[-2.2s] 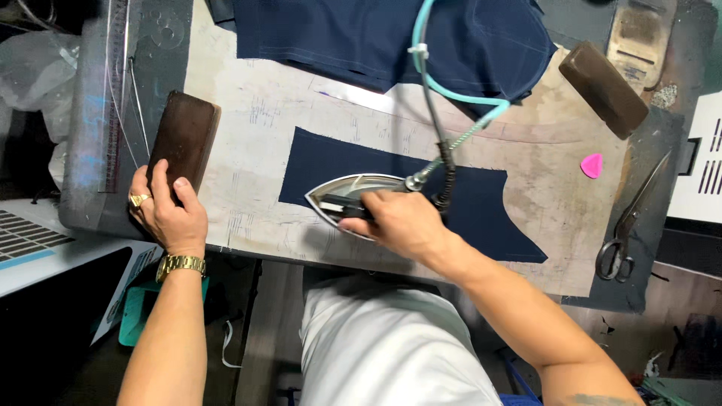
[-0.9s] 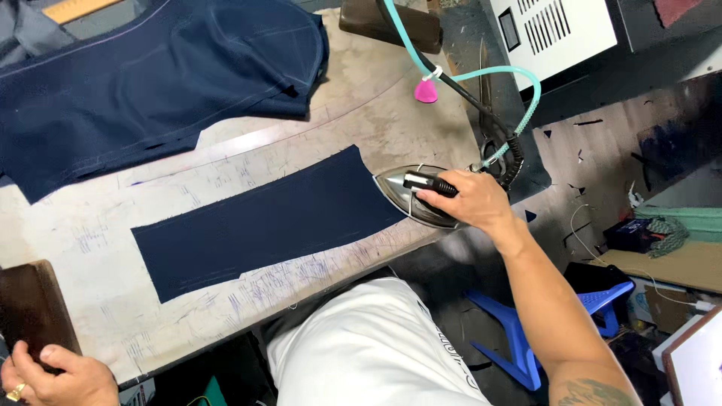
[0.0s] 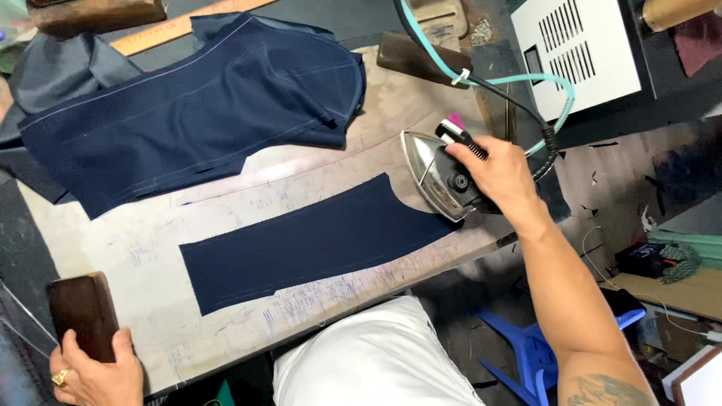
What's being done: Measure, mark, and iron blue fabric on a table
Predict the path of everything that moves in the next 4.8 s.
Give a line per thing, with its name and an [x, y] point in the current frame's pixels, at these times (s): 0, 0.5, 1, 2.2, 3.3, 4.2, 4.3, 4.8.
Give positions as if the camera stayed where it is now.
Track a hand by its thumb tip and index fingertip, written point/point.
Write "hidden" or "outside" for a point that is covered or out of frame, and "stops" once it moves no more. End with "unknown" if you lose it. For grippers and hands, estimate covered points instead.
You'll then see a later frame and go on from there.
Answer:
steam iron with black handle: [449, 174] [492, 42] outside [454, 16] [454, 16] hidden hidden hidden
dark brown wooden block: [83, 318] [374, 239] [251, 252] hidden hidden [122, 315] stops
chalk-marked navy fabric panel: [197, 118] [197, 118] [197, 118] [202, 103] [225, 276] [330, 250] stops
left hand: [127, 330]/[75, 333] [371, 266]/[362, 245] [276, 269]/[249, 260] [40, 135]/[30, 133] outside/[70, 328] [185, 275]/[185, 286] [189, 270]/[189, 279] [183, 268]/[182, 279]
right hand: [450, 149]/[468, 161] outside/[525, 20] outside [355, 61]/[357, 73] [408, 166]/[409, 157] [447, 214]/[456, 210] stops

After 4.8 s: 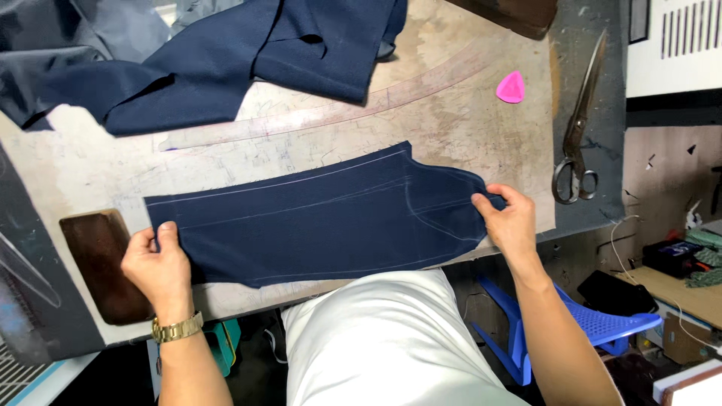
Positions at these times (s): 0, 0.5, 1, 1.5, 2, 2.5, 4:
left hand: [167, 225]/[166, 236] [181, 226]/[178, 245] [184, 234]/[179, 242] [180, 233]/[177, 254] [182, 235]/[180, 254] [176, 231]/[174, 246] [174, 244]/[170, 255]

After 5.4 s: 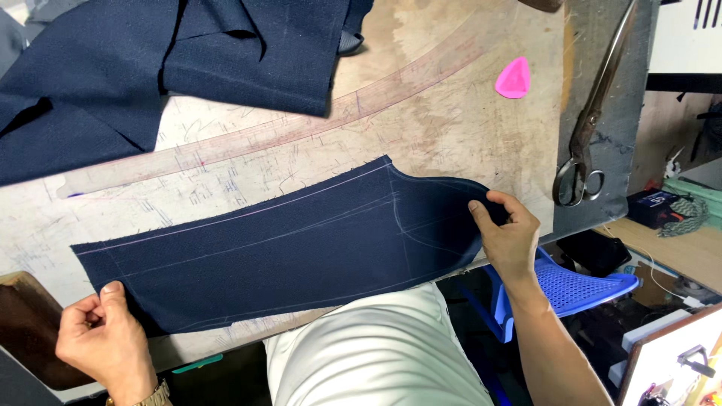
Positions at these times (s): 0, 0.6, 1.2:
left hand: [110, 286]/[109, 301] [149, 279]/[138, 270] [279, 272]/[283, 251]

